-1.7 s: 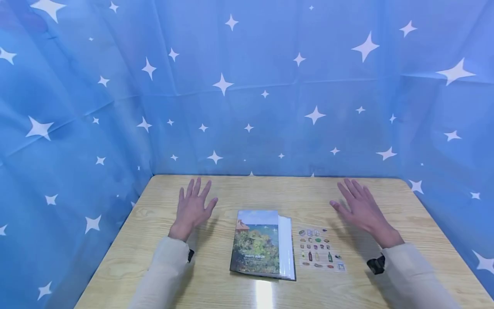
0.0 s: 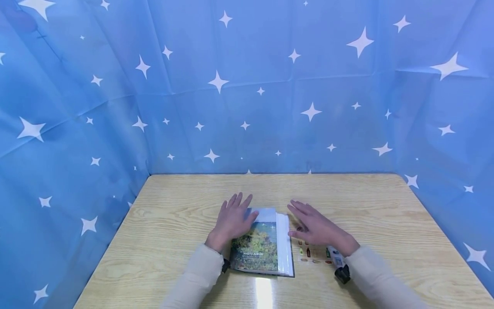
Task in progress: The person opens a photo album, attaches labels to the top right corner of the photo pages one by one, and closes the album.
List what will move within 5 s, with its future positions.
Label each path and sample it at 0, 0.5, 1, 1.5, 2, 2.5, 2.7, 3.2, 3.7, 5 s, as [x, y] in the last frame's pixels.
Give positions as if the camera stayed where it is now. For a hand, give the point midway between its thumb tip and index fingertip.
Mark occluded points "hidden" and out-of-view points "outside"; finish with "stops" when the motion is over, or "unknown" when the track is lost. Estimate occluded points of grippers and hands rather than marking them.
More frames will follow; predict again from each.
photo album: [262, 243] [262, 243] [262, 243] [263, 244] [262, 242] [262, 242] [261, 242] [258, 240] [256, 239] [245, 238]
left hand: [260, 204] [272, 211] [282, 219] [285, 221] [280, 216] [275, 211] [271, 209] [259, 202] [243, 199] [206, 202]
right hand: [295, 220] [286, 229] stops

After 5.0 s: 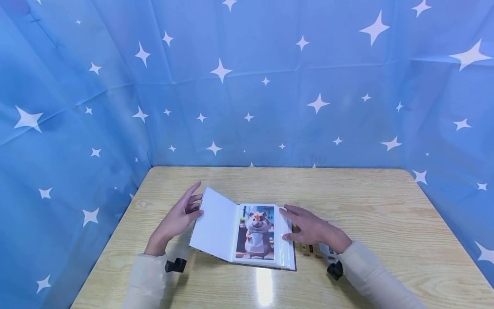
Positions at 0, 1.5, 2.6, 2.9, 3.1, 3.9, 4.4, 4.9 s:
clear sticker sheet: [315, 248] [315, 248] [315, 248] [319, 241] [320, 240] stops
left hand: [208, 196] [199, 205] [199, 207] [199, 207] [199, 205] [218, 200] [244, 201] [271, 207]
right hand: [288, 222] [297, 222] [312, 225] [313, 224] [313, 223] [315, 222] [314, 222] [316, 216]

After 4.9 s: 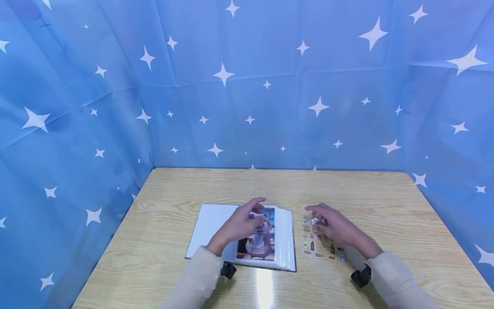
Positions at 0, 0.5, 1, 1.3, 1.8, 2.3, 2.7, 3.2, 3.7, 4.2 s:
clear sticker sheet: [321, 238] [320, 235] [318, 232] [317, 228] [313, 229] [310, 234] [309, 234] [309, 235] [308, 236] [307, 239]
left hand: [272, 208] [286, 210] [301, 212] [306, 211] [310, 209] [310, 206] [310, 207] [310, 208] [310, 209] [308, 212]

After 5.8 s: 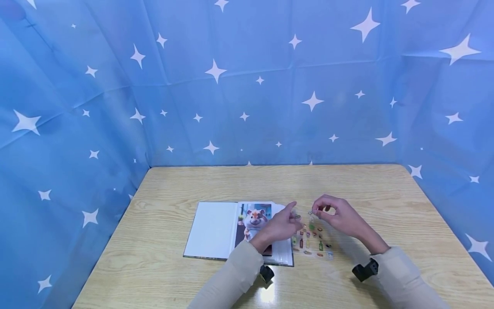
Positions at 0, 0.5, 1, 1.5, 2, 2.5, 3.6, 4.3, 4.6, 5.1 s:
small sticker label: [311, 212] [307, 214] [300, 213] [289, 212] [279, 210] [272, 209] [266, 209] stops
left hand: [307, 212] [304, 210] [290, 203] [272, 204] [266, 214] [270, 228] [272, 233] unknown
right hand: [321, 213] [318, 214] [310, 214] [299, 212] [287, 211] [279, 209] [275, 209] [274, 208] [274, 207] [276, 205]

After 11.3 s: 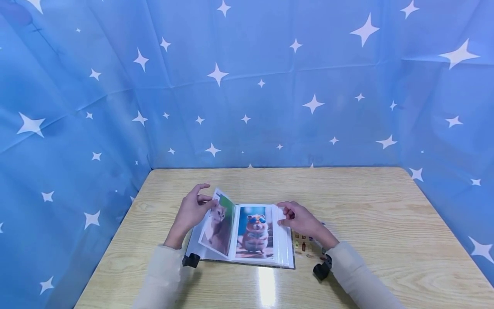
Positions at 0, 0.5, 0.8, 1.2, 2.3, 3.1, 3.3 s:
left hand: [218, 194] [209, 199] [207, 202] [205, 205] [206, 209] [232, 204] [246, 207]
right hand: [284, 214] [291, 213] [300, 215] [312, 220] [321, 227] stops

